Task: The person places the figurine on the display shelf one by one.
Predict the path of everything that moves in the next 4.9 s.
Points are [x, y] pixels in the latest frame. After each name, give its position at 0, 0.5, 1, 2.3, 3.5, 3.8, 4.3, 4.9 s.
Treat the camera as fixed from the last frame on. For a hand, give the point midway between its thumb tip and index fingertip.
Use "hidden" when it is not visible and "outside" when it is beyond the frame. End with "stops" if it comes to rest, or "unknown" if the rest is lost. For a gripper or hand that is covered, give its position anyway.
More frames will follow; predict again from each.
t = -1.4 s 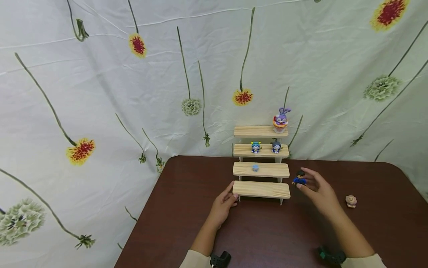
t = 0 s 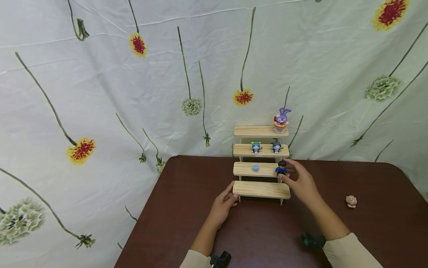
right hand: [272, 166] [269, 164] [268, 164] [268, 164] [278, 164] [282, 164] [289, 168] [300, 176]

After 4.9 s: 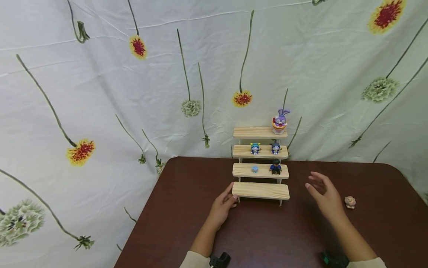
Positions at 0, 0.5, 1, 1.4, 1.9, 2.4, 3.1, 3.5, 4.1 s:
right hand: [299, 177] [310, 186] [322, 192] [332, 193] [343, 193] stops

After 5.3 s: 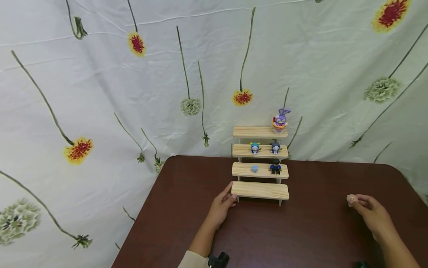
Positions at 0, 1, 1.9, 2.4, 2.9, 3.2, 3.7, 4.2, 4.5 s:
small pale pink figurine: [352, 199] [347, 196] [326, 195] [318, 194] [310, 193] [303, 193] [293, 193] [284, 192] [280, 191]
right hand: [343, 195] [333, 193] [315, 192] [308, 191] [299, 189] [293, 190] [283, 190] [273, 189] [269, 188]

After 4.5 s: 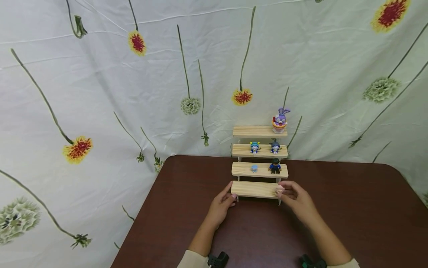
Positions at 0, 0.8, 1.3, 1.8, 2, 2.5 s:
small pale pink figurine: [280, 191] [270, 189] stops
right hand: [269, 188] [258, 186] stops

